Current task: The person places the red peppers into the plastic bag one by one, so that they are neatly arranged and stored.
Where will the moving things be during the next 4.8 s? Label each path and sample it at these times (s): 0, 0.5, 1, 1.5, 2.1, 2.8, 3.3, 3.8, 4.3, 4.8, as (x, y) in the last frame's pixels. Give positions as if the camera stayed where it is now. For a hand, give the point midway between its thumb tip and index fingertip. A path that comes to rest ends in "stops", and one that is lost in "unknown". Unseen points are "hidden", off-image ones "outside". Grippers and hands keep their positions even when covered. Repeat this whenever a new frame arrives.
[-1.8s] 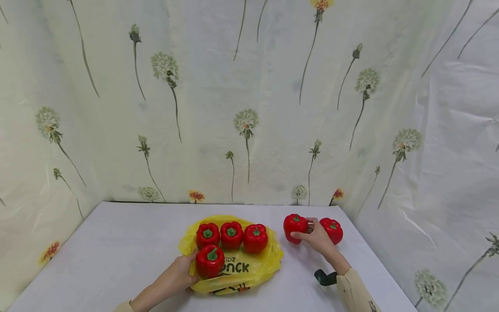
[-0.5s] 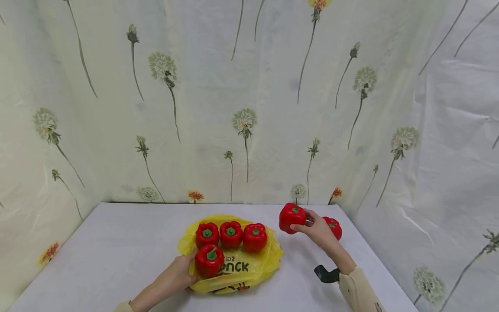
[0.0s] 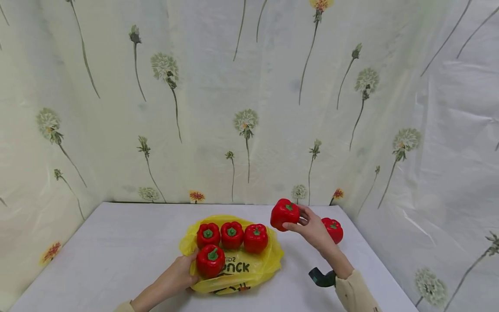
red bell pepper: (285, 215) (266, 219) (254, 230) (241, 246) (235, 257) (233, 258) stops
right hand: (298, 211) (279, 216) (265, 226) (255, 239) (248, 250) (246, 251) (243, 252) (243, 255) (253, 251) (271, 235)

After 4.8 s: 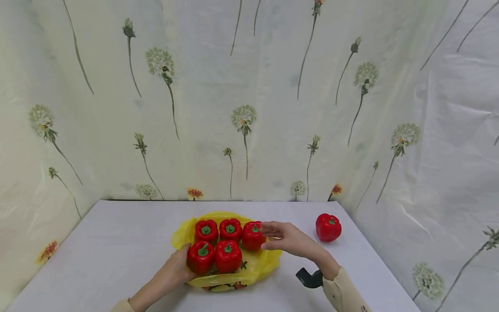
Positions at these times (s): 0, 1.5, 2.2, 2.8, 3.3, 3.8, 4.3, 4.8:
red bell pepper: (328, 227) (328, 227) (328, 227) (328, 227) (328, 228) (327, 226) (324, 221) (319, 216)
right hand: (270, 232) (339, 200) (343, 210) (339, 219) (338, 221) (337, 219) (333, 215) (328, 212)

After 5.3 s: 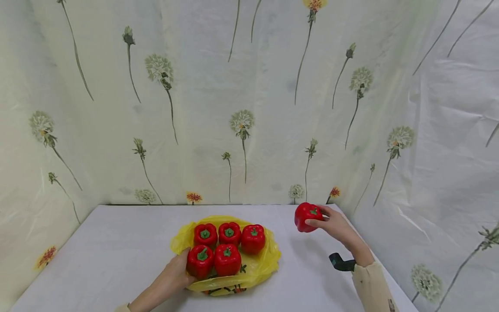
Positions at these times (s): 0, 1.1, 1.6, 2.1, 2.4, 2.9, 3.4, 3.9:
red bell pepper: (308, 218) (282, 225) (268, 235) (258, 241) (255, 248) (255, 257) stops
right hand: (317, 212) (293, 219) (277, 228) (268, 234) (266, 240) (265, 253) stops

